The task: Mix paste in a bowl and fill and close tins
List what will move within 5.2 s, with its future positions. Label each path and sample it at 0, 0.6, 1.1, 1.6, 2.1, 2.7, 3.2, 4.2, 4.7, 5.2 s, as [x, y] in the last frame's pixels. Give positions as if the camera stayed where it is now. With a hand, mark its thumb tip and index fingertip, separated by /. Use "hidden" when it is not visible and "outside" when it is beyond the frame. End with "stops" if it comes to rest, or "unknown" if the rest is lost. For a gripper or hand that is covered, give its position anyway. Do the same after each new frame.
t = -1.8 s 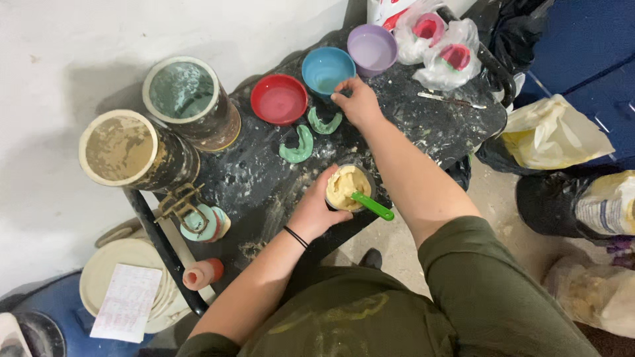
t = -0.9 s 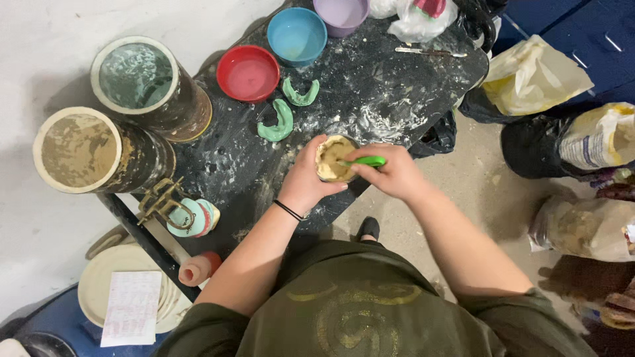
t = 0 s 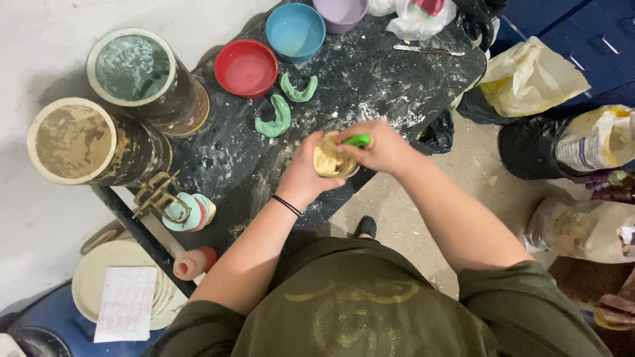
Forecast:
metal mixing bowl of yellow paste: [336, 156] [336, 155] [336, 156] [336, 157] [335, 151] [352, 157] [347, 145] [341, 141] [344, 139] [351, 143]
green plastic spatula: [352, 141] [364, 141] [363, 141] [370, 142] [350, 145] [371, 129] [364, 125] hidden hidden [378, 134]
left hand: [343, 178]/[320, 134] [342, 179]/[319, 133] [343, 178]/[321, 134] [344, 186]/[320, 131] [294, 143]/[325, 119] [331, 136]/[346, 119] [319, 128]/[334, 120] [312, 119]/[330, 121] [315, 116]/[334, 115] [323, 119]/[341, 123]
right hand: [340, 151]/[337, 145] [349, 149]/[347, 142] [347, 149]/[346, 142] [355, 143]/[356, 138] [368, 145]/[364, 141] [392, 125]/[388, 125] [380, 123]/[386, 125] [380, 145]/[389, 158] [388, 142]/[396, 154] [391, 132]/[399, 141]

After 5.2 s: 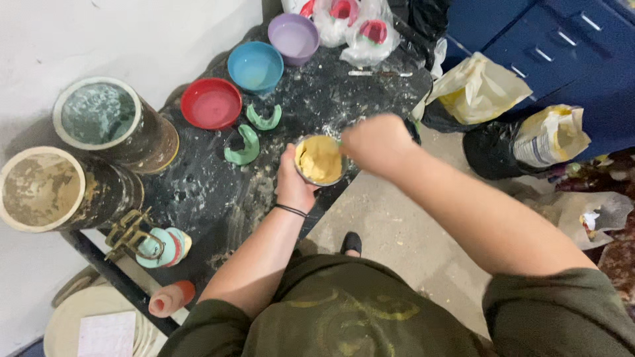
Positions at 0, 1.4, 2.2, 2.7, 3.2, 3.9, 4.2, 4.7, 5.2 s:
green plastic spatula: [343, 150] hidden [385, 161] [382, 176] [341, 146] [321, 156] stops
left hand: [291, 141]/[309, 142] [294, 140]/[306, 144] [284, 139]/[303, 136] [290, 146]/[302, 141] [298, 179]/[285, 165] [304, 209]/[292, 195] [379, 199]/[373, 186] [519, 138]/[516, 124] [539, 19]/[536, 5]
right hand: [353, 147]/[361, 154] [343, 172]/[357, 175] [407, 162]/[392, 158] [389, 175]/[389, 183] [346, 155]/[342, 162] [386, 167]/[383, 148] [486, 170]/[482, 153] [557, 114]/[549, 102] [603, 14]/[603, 6]

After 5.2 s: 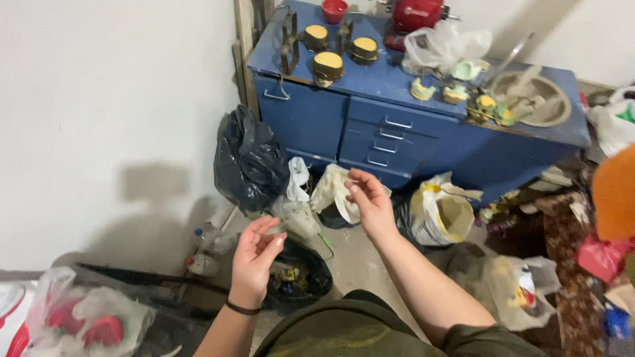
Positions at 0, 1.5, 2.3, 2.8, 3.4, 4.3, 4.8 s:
brass tin with yellow plaster: [327, 65] [321, 74] outside outside outside outside outside
left hand: [277, 239]/[271, 220] [307, 145]/[298, 137] outside outside outside outside outside
right hand: [353, 187]/[352, 174] [328, 112]/[320, 68] outside outside outside outside outside

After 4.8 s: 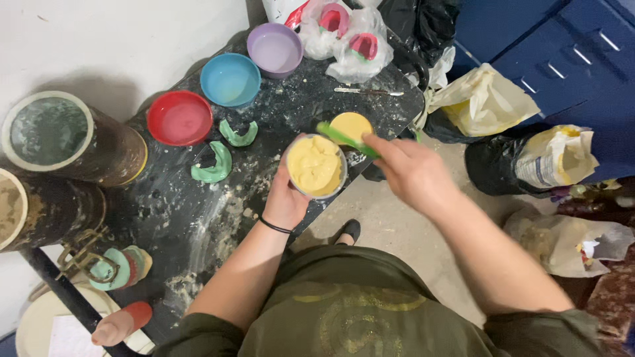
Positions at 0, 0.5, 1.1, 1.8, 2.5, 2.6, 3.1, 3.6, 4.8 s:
metal mixing bowl of yellow paste: [316, 167] [332, 156] [320, 144] [307, 144] [293, 150] [294, 150] [298, 148] [311, 136] [283, 169]
green plastic spatula: [354, 144] [357, 137] [345, 149] [375, 127] [376, 131] [378, 130] [382, 126] [339, 154] [368, 134]
left hand: [284, 158]/[300, 137] [314, 141]/[314, 129] [295, 128]/[300, 115] [274, 130]/[299, 123] [260, 136]/[277, 129] [260, 135]/[277, 129] [268, 133]/[281, 123] [283, 120]/[293, 108] [244, 156]/[265, 143]
right hand: [377, 159]/[369, 144] [372, 134]/[382, 138] [359, 152]/[363, 149] [382, 132]/[385, 132] [385, 140]/[383, 128] [387, 139]/[384, 127] [389, 138]/[388, 126] [345, 158]/[343, 154] [376, 139]/[367, 135]

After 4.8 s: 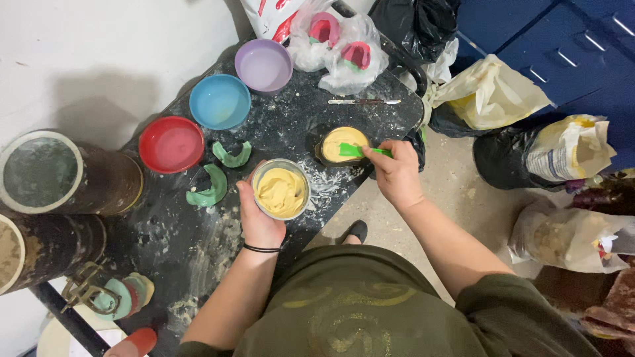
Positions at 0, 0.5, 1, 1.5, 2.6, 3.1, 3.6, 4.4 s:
metal mixing bowl of yellow paste: [281, 189] [281, 188] [289, 185] [305, 176] [283, 187] [285, 188] [288, 188] [298, 193]
green plastic spatula: [365, 152] [372, 146] [385, 151] [355, 169] [372, 155] [380, 151] [391, 159] [336, 197]
left hand: [240, 181]/[260, 165] [241, 179]/[261, 162] [247, 178]/[270, 161] [279, 162]/[289, 150] [248, 178]/[262, 164] [250, 178]/[264, 163] [252, 177]/[266, 163] [270, 175]/[283, 168]
right hand: [375, 154]/[364, 150] [383, 149]/[372, 144] [399, 156]/[389, 150] [371, 173]/[365, 164] [390, 162]/[373, 153] [399, 160]/[382, 151] [411, 168]/[397, 160] [350, 199]/[345, 190]

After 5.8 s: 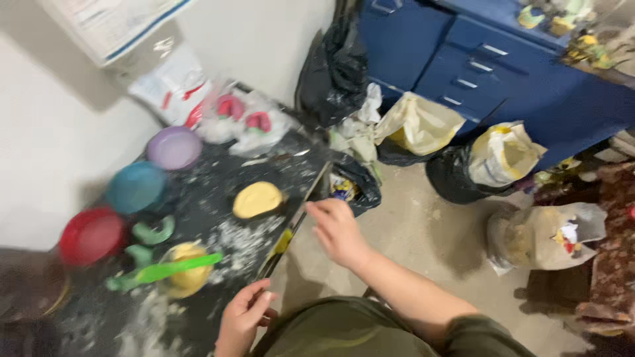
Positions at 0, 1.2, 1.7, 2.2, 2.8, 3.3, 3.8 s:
left hand: [265, 292]/[269, 282] [407, 74]/[404, 73] [421, 29]/[418, 28] outside outside/[392, 7] outside/[401, 6] outside
right hand: [316, 225]/[308, 205] [440, 32]/[448, 20] [421, 14]/outside [416, 13]/outside outside outside outside

